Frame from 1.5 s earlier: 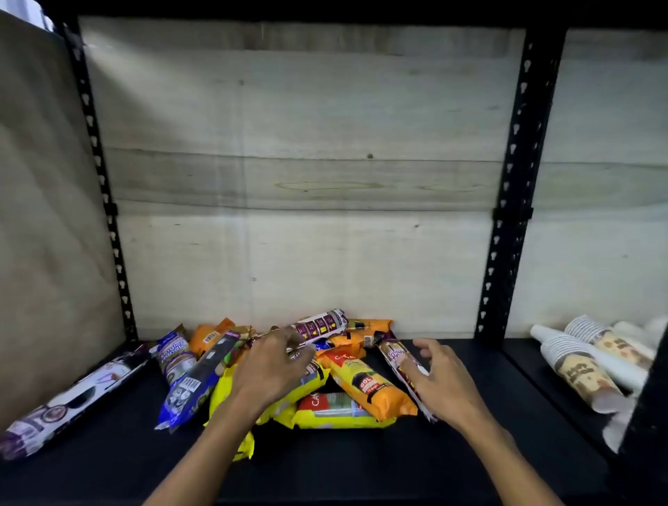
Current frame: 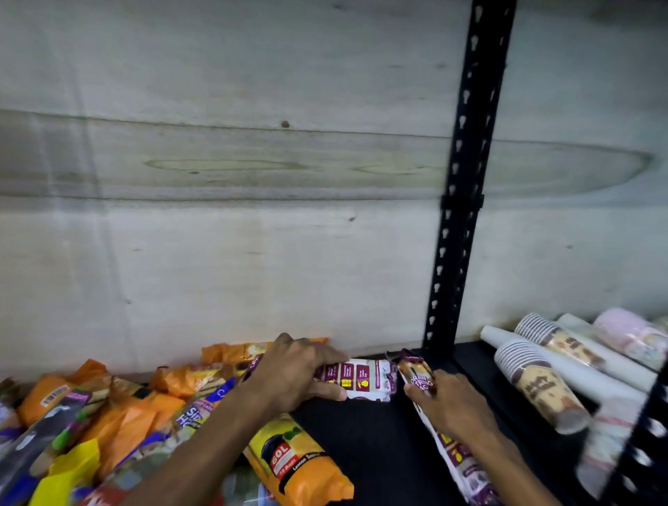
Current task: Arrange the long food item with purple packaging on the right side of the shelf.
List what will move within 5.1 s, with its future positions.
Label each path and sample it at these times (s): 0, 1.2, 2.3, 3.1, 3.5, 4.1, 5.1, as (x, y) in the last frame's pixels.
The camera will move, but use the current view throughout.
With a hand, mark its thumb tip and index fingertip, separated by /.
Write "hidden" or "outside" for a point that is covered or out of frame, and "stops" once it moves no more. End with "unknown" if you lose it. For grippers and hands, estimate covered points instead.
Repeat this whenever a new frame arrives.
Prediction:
purple and white drawstring bag pack: (447, 436) (466, 426) (461, 421) outside stops
purple and white drawstring bag pack: (334, 378) (404, 432) (425, 429) (330, 474) stops
purple and white drawstring bag pack: outside outside outside outside outside outside (69, 421)
left hand: (351, 391)/(349, 349) (393, 405)/(364, 405) (422, 406)/(404, 400) (107, 413)/(91, 414) outside outside (79, 426)/(83, 419)
right hand: (406, 380)/(428, 388) (441, 387)/(456, 411) (440, 385)/(459, 406) (126, 422)/(160, 395) outside/(27, 428) outside/(21, 436) (123, 367)/(126, 374)

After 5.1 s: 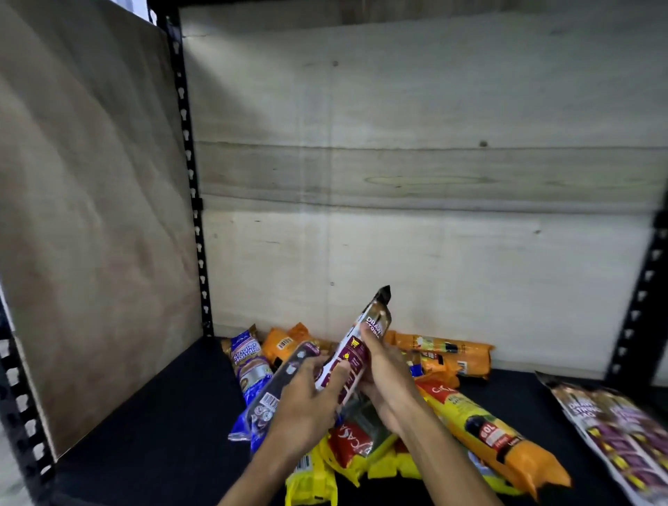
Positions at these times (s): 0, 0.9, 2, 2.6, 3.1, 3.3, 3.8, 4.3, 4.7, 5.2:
purple and white drawstring bag pack: (353, 353) (548, 405) (587, 448) (573, 437) (595, 424) (595, 424) (595, 424) (586, 448) (575, 446) (617, 446)
orange Casa 60L bag pack: (488, 431) (488, 431) (488, 431) (488, 431) (500, 437) (503, 438) (525, 435) (521, 439) stops
left hand: (345, 360)/(335, 358) (419, 406)/(394, 373) (423, 412)/(389, 369) (427, 411)/(392, 373) (422, 411)/(389, 369) (423, 414)/(390, 370) (423, 413)/(389, 370) (419, 412)/(389, 374) (419, 412)/(389, 370) (419, 411)/(389, 377)
right hand: (358, 328)/(351, 335) (492, 365)/(520, 373) (525, 408)/(547, 426) (521, 407)/(550, 388) (467, 428)/(476, 407) (471, 422)/(486, 410) (502, 400)/(530, 406) (539, 404)/(562, 410) (548, 417)/(562, 410) (580, 396)/(608, 410)

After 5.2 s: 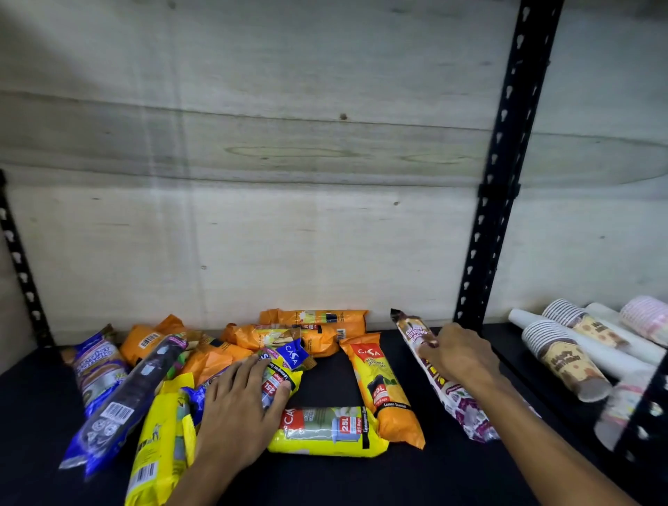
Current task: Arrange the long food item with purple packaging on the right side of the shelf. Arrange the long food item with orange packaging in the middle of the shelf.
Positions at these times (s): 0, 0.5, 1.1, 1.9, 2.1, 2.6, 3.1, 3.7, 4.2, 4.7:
purple and white drawstring bag pack: (444, 378) (473, 376) (482, 377) stops
orange Casa 60L bag pack: (381, 389) (381, 389) (382, 389) (410, 385) (413, 386) (414, 382) stops
orange Casa 60L bag pack: (282, 337) (282, 337) (282, 337) (282, 337) (282, 337) (282, 337) (284, 339) (288, 336) (327, 330) (374, 371)
left hand: (285, 385)/(265, 356) (285, 385)/(265, 356) (290, 382)/(269, 354) (393, 352)/(395, 349) (402, 353)/(396, 346) (356, 330)/(352, 326) (254, 315)/(251, 320) (262, 308)/(250, 328) (301, 295)/(301, 293) (354, 333)/(352, 323)
right hand: (423, 342)/(442, 350) (458, 348)/(480, 352) (362, 367)/(387, 355) (393, 391)/(404, 362) (400, 397)/(405, 365) (391, 366)/(402, 357) (325, 321)/(327, 328) (320, 319)/(322, 327) (347, 342)/(354, 334) (382, 382)/(385, 368)

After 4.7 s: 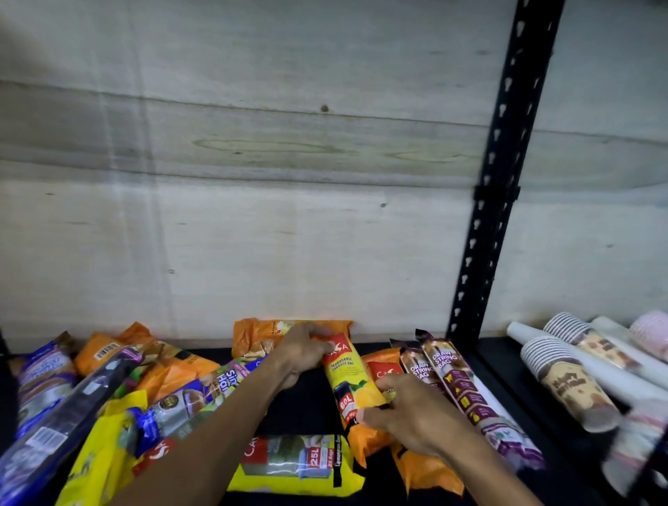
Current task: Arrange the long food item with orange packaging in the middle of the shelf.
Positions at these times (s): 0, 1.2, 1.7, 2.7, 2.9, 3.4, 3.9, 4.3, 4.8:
orange Casa 60L bag pack: (353, 391) (357, 421) (357, 421) (357, 421) (357, 421) (352, 422) (352, 417) (349, 413) (249, 485)
orange Casa 60L bag pack: (282, 333) (296, 333) (299, 329) (378, 376) (380, 385) (382, 403) (378, 393) (380, 395) (374, 405)
left hand: (334, 348)/(332, 336) (256, 320)/(242, 334) (270, 319)/(257, 328) (365, 353)/(361, 348) (366, 360)/(357, 349) (344, 380)/(327, 371) (355, 390)/(342, 373) (353, 385)/(340, 367) (238, 380)/(235, 364)
right hand: (356, 409)/(363, 391) (334, 326)/(346, 342) (330, 328)/(344, 333) (380, 423)/(366, 371) (385, 438)/(363, 393) (376, 388)/(376, 360) (364, 393)/(375, 355) (366, 397)/(376, 357) (247, 485)/(267, 411)

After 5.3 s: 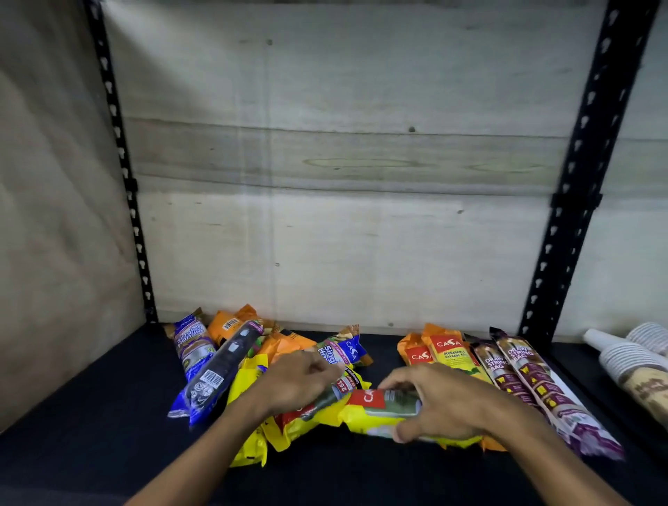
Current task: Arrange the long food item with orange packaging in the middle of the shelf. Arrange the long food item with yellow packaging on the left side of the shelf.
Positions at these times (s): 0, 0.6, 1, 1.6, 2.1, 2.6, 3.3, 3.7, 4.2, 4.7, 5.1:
yellow Casa 25L bag pack: (395, 412) (290, 351) (141, 363) (122, 403) (62, 415) stops
yellow Casa 25L bag pack: (311, 407) (311, 403) (300, 406) (306, 408) (323, 350) (274, 354) (114, 382) (133, 386) (134, 396) (120, 391) (120, 391)
left hand: (346, 363)/(335, 383) (273, 339)/(270, 344) (131, 360)/(131, 370) (122, 387)/(104, 418) (208, 350)/(192, 348) (284, 337)/(285, 345) (126, 354)/(118, 383) (163, 360)/(135, 372) (157, 377)/(131, 377) (248, 364)/(226, 347) (231, 353)/(219, 342)
right hand: (390, 434)/(375, 382) (319, 363)/(328, 309) (306, 420)/(304, 370) (335, 425)/(320, 367) (340, 390)/(351, 339) (323, 370)/(322, 355) (334, 434)/(329, 394) (325, 424)/(330, 395) stops

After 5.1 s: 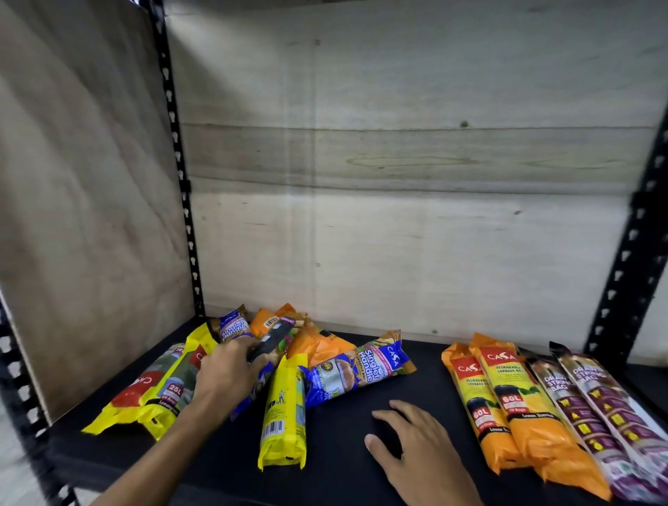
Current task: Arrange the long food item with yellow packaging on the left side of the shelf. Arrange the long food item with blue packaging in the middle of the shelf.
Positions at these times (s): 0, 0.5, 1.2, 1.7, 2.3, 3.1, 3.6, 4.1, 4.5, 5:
orange Casa 60L bag pack: (295, 335) (295, 335) (295, 335) (295, 335) (295, 335) (295, 335) (294, 341) (292, 342) (290, 334) (288, 318)
orange Casa 60L bag pack: (315, 331) (315, 331) (315, 331) (315, 331) (315, 331) (315, 331) (313, 322) (317, 327) (310, 319) (328, 310)
yellow Casa 25L bag pack: (285, 413) (285, 413) (285, 413) (274, 412) (259, 414) (266, 420) stops
blue and dark grey bag pack with barcode: (256, 360) (207, 361) (211, 353) stops
left hand: (272, 350)/(261, 339) (221, 333)/(205, 340) (279, 363)/(249, 359) (287, 405)/(262, 388) (241, 386)/(247, 407) (241, 376)/(218, 369) (303, 329)/(273, 326) (306, 331)/(266, 314) (293, 314)/(261, 300) (294, 303)/(292, 306)
right hand: (367, 429)/(370, 400) (363, 427)/(369, 401) (364, 428)/(370, 401) (364, 425)/(369, 404) (289, 382)/(297, 372) (287, 375)/(305, 375) (328, 324)/(338, 332) (323, 337)/(330, 341) (316, 332)/(318, 338) (332, 314)/(339, 306)

